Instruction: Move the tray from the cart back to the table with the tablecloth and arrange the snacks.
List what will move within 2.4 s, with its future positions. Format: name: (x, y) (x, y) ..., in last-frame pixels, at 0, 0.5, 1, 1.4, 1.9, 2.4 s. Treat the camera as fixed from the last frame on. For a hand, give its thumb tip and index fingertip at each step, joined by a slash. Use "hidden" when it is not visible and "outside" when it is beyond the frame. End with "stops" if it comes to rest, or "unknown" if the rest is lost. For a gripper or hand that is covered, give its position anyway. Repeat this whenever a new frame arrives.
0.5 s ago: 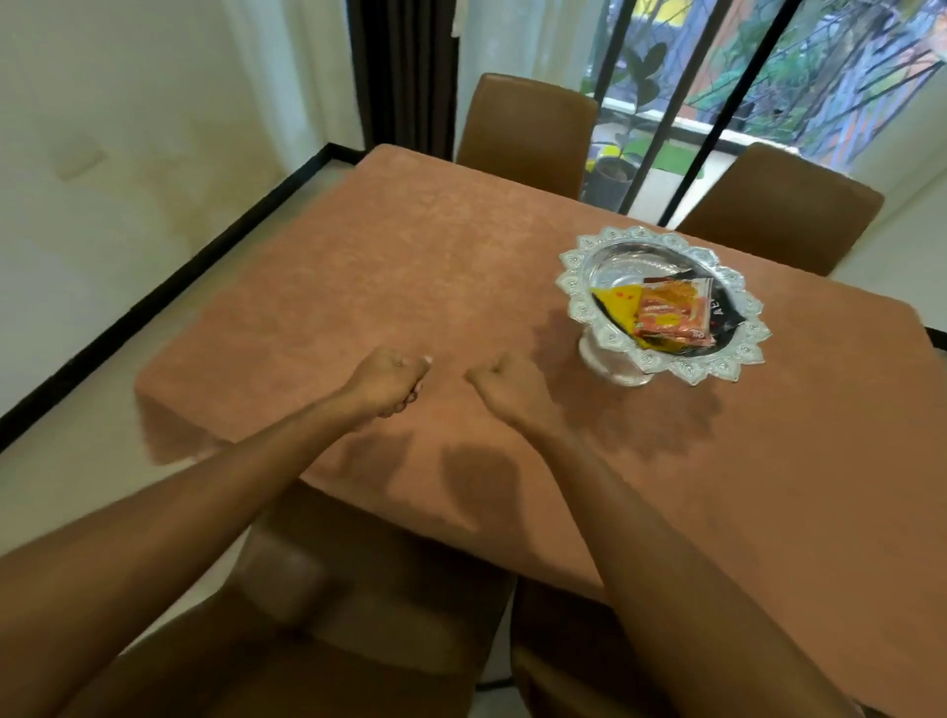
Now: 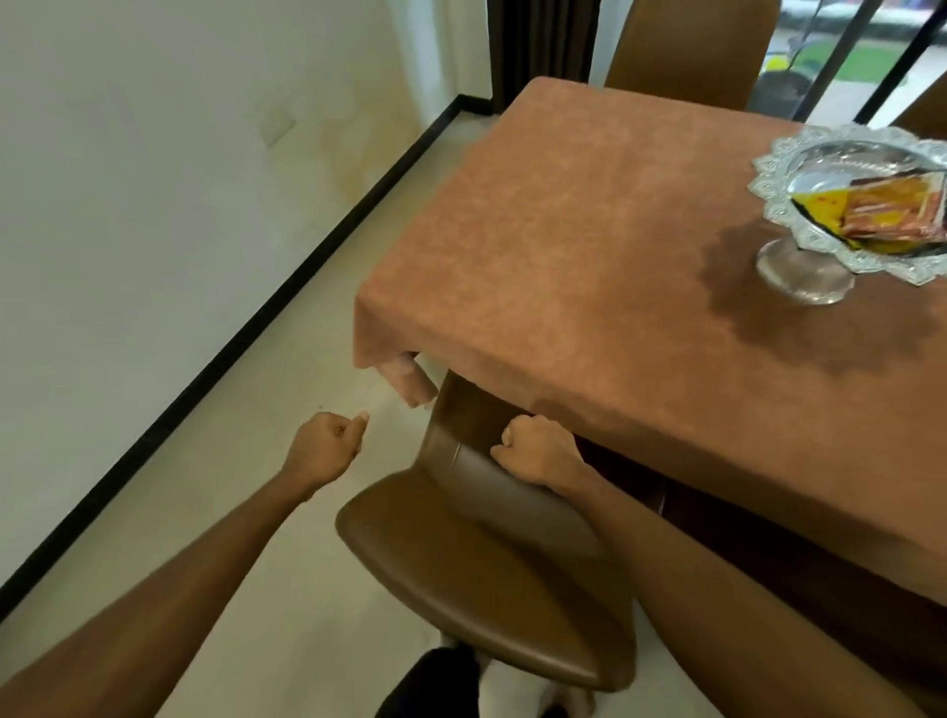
left hand: (363, 412)/(348, 459) (229, 438)/(208, 472) (237, 311)/(212, 325) (321, 219)/(301, 233) (419, 203)/(403, 202) (468, 252)/(460, 258)
right hand: (493, 447)/(513, 464) (337, 396)/(348, 407) (311, 293)/(315, 296) (377, 248)/(377, 245) (444, 229)/(442, 226) (484, 262)/(481, 269)

